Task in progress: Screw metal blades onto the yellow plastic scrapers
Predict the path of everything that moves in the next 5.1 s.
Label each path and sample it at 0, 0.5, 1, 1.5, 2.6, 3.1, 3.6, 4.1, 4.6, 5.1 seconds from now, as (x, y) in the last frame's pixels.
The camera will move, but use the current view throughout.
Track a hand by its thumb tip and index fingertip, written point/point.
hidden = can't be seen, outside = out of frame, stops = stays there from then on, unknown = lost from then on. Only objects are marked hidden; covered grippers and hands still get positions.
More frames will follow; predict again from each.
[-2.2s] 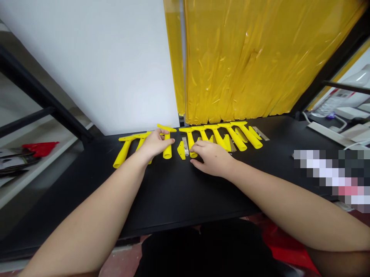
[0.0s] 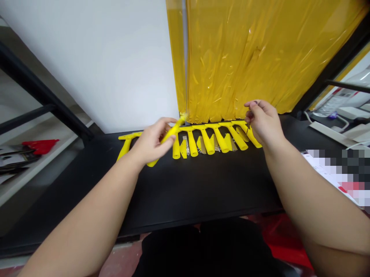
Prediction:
yellow plastic scraper: (168, 137) (193, 174) (191, 172) (192, 172) (192, 177) stops
small screwdriver: (253, 112) (217, 145) (209, 146) (208, 147) (207, 151) (207, 150) (209, 154) (207, 153) (206, 154) (206, 155)
metal scraper blade: (186, 116) (215, 176) (213, 174) (214, 172) (216, 178) (216, 179) (216, 179) stops
left hand: (173, 138)/(175, 124) (192, 180)/(200, 173) (195, 177)/(198, 174) (194, 176)/(193, 174) (197, 183)/(198, 179) (198, 182)/(199, 177) stops
right hand: (248, 101)/(247, 107) (214, 133)/(216, 131) (206, 143)/(210, 139) (205, 145)/(211, 141) (209, 143)/(209, 140) (206, 143)/(205, 147) (208, 133)/(207, 146) (209, 131)/(207, 141) (208, 132)/(209, 140) (208, 134)/(210, 140)

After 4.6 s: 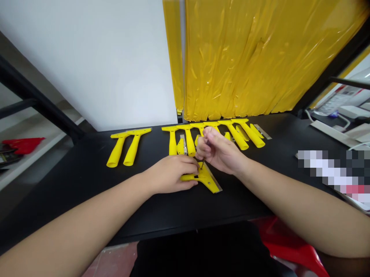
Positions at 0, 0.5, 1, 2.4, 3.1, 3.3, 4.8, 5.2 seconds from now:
small screwdriver: (205, 156) (205, 157) (204, 157) (217, 146) (215, 165) (216, 165) (212, 169) (214, 170)
right hand: (207, 131)/(208, 140) (207, 133)/(209, 140) (206, 136)/(209, 140) (223, 120)/(223, 135) (217, 151)/(221, 153) (218, 152)/(222, 154) (215, 176)/(218, 165) (219, 174)/(221, 166)

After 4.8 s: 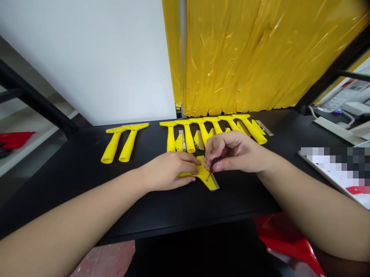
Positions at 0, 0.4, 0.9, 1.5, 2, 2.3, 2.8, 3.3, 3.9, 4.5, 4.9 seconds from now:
small screwdriver: (212, 167) (214, 167) (213, 163) (213, 159) (210, 160) (215, 158) (213, 158) (218, 159) (212, 161) (221, 150) (217, 146)
right hand: (215, 174)/(219, 163) (220, 172)/(222, 164) (214, 155)/(215, 153) (216, 138)/(208, 150) (215, 136)/(208, 146) (212, 136)/(209, 155) (214, 137)/(209, 159) (217, 137)/(213, 157) (217, 143)/(216, 152) (240, 117)/(223, 137) (207, 154)/(208, 153)

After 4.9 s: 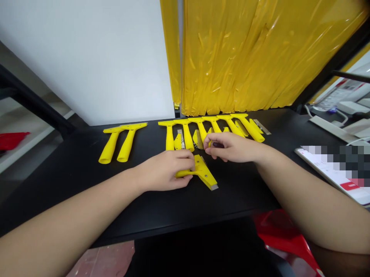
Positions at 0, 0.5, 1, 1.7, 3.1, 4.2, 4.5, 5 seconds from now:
yellow plastic scraper: (184, 173) (183, 173) (180, 179) (180, 177) (195, 141) stops
small screwdriver: (216, 145) hidden hidden hidden (239, 149) stops
metal scraper blade: (213, 183) (213, 183) (213, 183) (213, 183) (198, 179) (153, 137) (154, 138) (156, 138)
yellow plastic clamp plate: hidden hidden hidden hidden (197, 189) (148, 142) (157, 140) (161, 137)
left hand: (191, 177)/(192, 176) (194, 171)/(198, 163) (195, 171)/(201, 163) (195, 166)/(200, 158) (193, 185)/(204, 184) (147, 136)/(152, 135) (153, 139)/(157, 138) (160, 133)/(158, 139)
right hand: (206, 153)/(207, 153) (200, 143)/(203, 152) (197, 161)/(197, 159) (203, 173)/(193, 152) (224, 132)/(213, 116) stops

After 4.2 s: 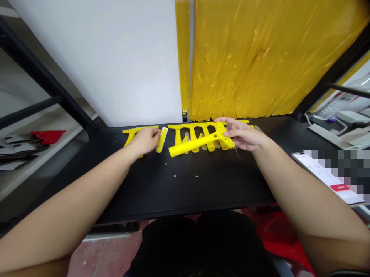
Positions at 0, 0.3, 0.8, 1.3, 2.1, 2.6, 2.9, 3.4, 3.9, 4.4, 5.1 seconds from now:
yellow plastic clamp plate: (160, 142) (167, 140) (171, 138) (174, 139) stops
small screws and nuts: (175, 175) (175, 175) (175, 175) (175, 175) (175, 175) (175, 175) (175, 175) (174, 174) (188, 174) (195, 175) (168, 158)
left hand: (159, 137)/(162, 136) (163, 139)/(166, 139) (169, 135)/(167, 139) (162, 139)/(165, 135) (167, 138)/(166, 135) (170, 134)/(168, 133) (167, 140)/(168, 137) (177, 172)/(175, 168) (185, 177)/(193, 171) (194, 176)/(198, 181) (167, 159)/(168, 163)

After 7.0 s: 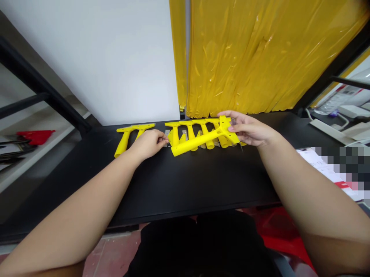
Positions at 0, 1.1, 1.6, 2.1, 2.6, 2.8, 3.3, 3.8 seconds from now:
yellow plastic scraper: (203, 138) (198, 147) (157, 123) (157, 132) (157, 138) stops
small screwdriver: (240, 145) (236, 143) (227, 132) (226, 131) (211, 137) (210, 138) hidden hidden
left hand: (166, 142)/(165, 143) (180, 149)/(183, 145) (164, 137)/(157, 118) unknown
right hand: (227, 130)/(218, 116) (220, 137)/(211, 120) (217, 127)/(215, 116) (216, 130)/(215, 122) (209, 142)/(207, 140) (208, 143)/(206, 142) (189, 155)/(183, 146) (180, 152)/(173, 146)

